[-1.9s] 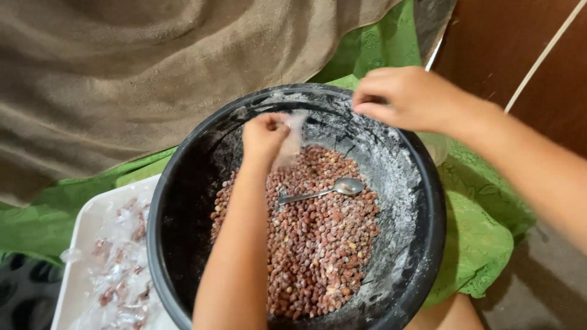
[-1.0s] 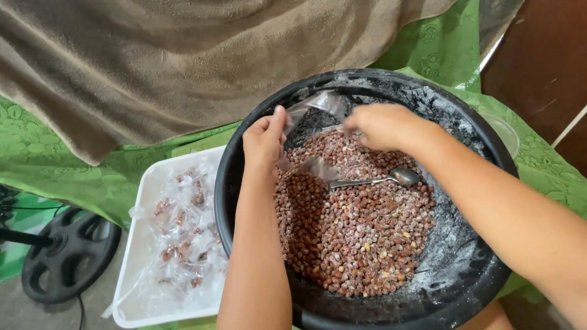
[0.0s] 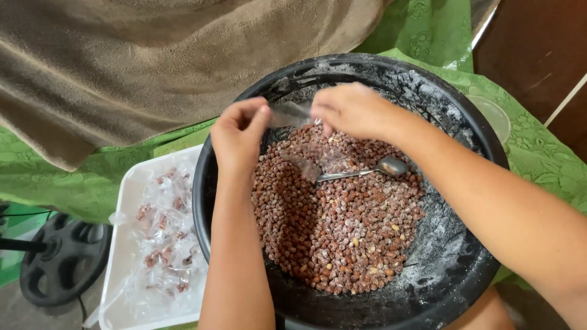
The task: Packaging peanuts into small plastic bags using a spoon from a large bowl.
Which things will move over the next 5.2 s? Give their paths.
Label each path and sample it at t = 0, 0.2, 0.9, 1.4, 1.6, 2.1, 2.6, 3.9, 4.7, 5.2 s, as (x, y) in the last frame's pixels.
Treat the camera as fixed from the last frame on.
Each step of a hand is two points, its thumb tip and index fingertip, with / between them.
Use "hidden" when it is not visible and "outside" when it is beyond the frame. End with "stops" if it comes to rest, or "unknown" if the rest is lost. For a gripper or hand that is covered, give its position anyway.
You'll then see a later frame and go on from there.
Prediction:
metal spoon: (367, 171) (367, 171) (367, 171) (327, 177) (315, 172) (338, 117) (309, 162) (345, 70) (342, 71) (331, 81)
small clear plastic bag: (286, 133) (290, 143) (296, 135) (271, 142) (266, 148) (274, 144) (271, 143) (283, 154) (287, 156) (298, 159)
small clear plastic bag: (321, 142) (308, 156) (316, 151) stops
left hand: (267, 111)/(264, 101) (268, 100)/(259, 91) (307, 104)/(302, 95) (261, 99)/(260, 96) (253, 98)/(261, 104) (265, 100)/(268, 104) (259, 99)/(262, 105) (278, 109)/(291, 128) (299, 118)/(298, 121) (312, 144)/(308, 112)
right hand: (315, 113)/(318, 123) (298, 141)/(303, 137) (295, 111)/(297, 99) (346, 189)/(333, 179) (345, 181)/(335, 178) (327, 75)/(325, 86) (307, 110)/(307, 126) (383, 5)/(372, 23) (378, 6)/(367, 26) (366, 16)/(348, 40)

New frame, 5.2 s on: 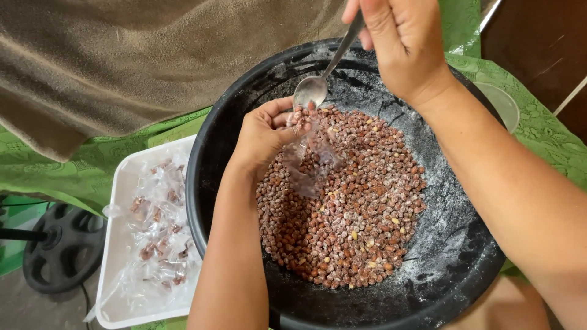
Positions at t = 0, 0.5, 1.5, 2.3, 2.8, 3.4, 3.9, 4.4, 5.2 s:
metal spoon: (330, 68) hidden hidden (307, 204) (313, 168) (349, 58) (348, 56) (344, 58) (337, 43)
small clear plastic bag: (295, 151) (291, 147) (301, 128) (264, 119) (264, 132) (284, 135) (283, 136) (289, 133) (307, 137)
left hand: (311, 135)/(307, 101) (301, 117)/(292, 92) (298, 104)/(307, 101) (260, 90)/(267, 94) (250, 83)/(277, 115) (278, 93)/(288, 130) (280, 93)/(289, 128) (293, 101)/(293, 123) (318, 123)/(316, 100)
right hand: outside/(348, 22) (309, 50)/(313, 68) (300, 78)/(306, 75) (290, 163)/(295, 176) (300, 94)/(296, 117) outside/(372, 8) outside outside outside/(372, 5)

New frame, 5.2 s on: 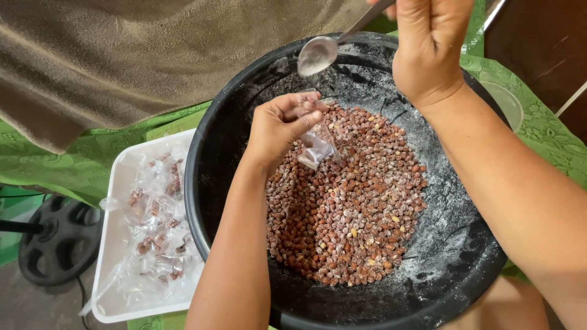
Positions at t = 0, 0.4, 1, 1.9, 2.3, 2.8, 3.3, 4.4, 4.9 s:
metal spoon: (344, 37) (347, 43) (351, 53) (363, 119) (306, 134) (298, 180) (351, 58) (352, 50) (333, 63)
small clear plastic bag: (309, 133) (309, 124) (314, 99) (252, 107) (258, 108) (262, 113) (271, 123) (286, 137) (305, 149)
left hand: (321, 119)/(319, 96) (316, 105)/(309, 87) (328, 111)/(325, 86) (234, 68)/(254, 91) (251, 79)/(259, 83) (257, 80)/(267, 88) (275, 95)/(282, 105) (297, 112)/(299, 113) (319, 130)/(318, 123)
right hand: outside (309, 89)/(302, 80) (310, 36)/(314, 44) (313, 51)/(299, 70) (299, 93)/(310, 114) (290, 134)/(297, 155) outside/(374, 10) outside/(379, 5) outside/(344, 33)

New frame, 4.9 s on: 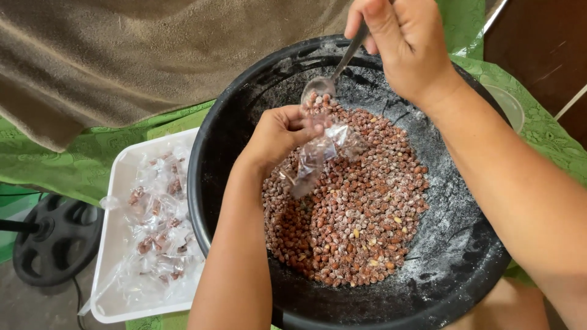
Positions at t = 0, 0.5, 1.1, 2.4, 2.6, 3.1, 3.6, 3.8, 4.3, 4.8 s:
metal spoon: (341, 66) (359, 57) (351, 64) (352, 149) stops
small clear plastic bag: (309, 151) (308, 142) (298, 112) (288, 97) (299, 108) (288, 92) (299, 111) (299, 110) (293, 95) (299, 91)
left hand: (323, 133)/(322, 125) (319, 116)/(319, 102) (325, 121)/(319, 90) (291, 89)/(298, 102) (299, 90)/(309, 99) (269, 103)/(266, 105) (289, 94)/(291, 93) (296, 93)/(292, 93) (298, 88)/(297, 86) (300, 90)/(311, 98)
right hand: (374, 3)/(351, 37) (356, 15)/(340, 39) (306, 63)/(313, 65) (287, 127)/(285, 91) (305, 112)/(299, 93) (319, 87)/(316, 98) (303, 90)/(300, 98) (296, 90)/(294, 86) (298, 100)/(306, 95) (311, 88)/(317, 87)

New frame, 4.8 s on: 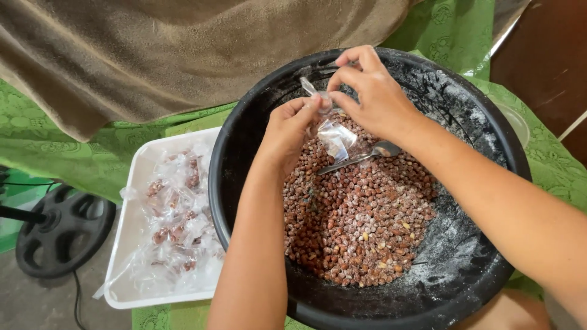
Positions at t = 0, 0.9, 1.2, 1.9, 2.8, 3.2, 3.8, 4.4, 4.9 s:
small clear plastic bag: (319, 99) (158, 64) (156, 153) hidden hidden hidden hidden hidden hidden
small clear plastic bag: (338, 138) (338, 138) (338, 138) (346, 146) (343, 114) (310, 94) (332, 93) (325, 137) (324, 106)
left hand: (321, 98)/(330, 106) (168, 73)/(164, 73) (144, 148)/(133, 152) (341, 148)/(334, 143) (345, 98)/(337, 87) (289, 74)/(285, 72) (298, 132)/(292, 111) (336, 110)/(322, 111) (322, 87)/(325, 104)
right hand: (330, 97)/(337, 96) (334, 83)/(331, 72) (338, 75)/(334, 63) (344, 68)/(340, 61) (333, 76)/(336, 74) (326, 116)/(320, 117) (356, 55)/(356, 58) (333, 96)/(339, 105) (336, 76)/(336, 83)

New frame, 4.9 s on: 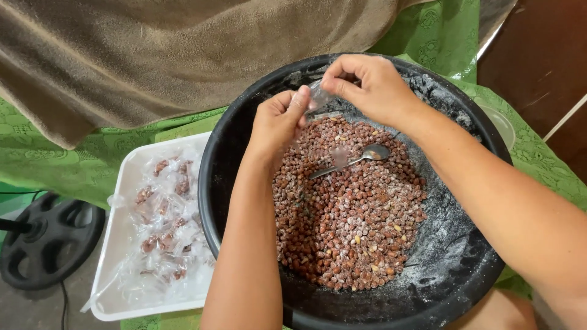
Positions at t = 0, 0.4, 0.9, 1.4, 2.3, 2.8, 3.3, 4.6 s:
metal spoon: (353, 162) (353, 162) (359, 153) (358, 98) (339, 106) (353, 64) (356, 66) hidden
small clear plastic bag: (312, 110) (275, 132) (268, 132) (261, 125) (271, 112) (289, 131) (304, 134) (324, 134)
left hand: (310, 91)/(314, 107) (271, 84)/(275, 89) (270, 82)/(269, 81) (257, 76)/(266, 92) (271, 93)/(279, 90) (285, 105)/(294, 116) (306, 118)/(309, 110) (325, 128)/(327, 116)
right hand: (323, 79)/(324, 86) (327, 143)/(326, 141) (334, 174)/(328, 171) (367, 60)/(361, 74) (357, 60)/(348, 75) (404, 11)/(389, 23) (402, 3)/(387, 24) (327, 128)/(315, 113)

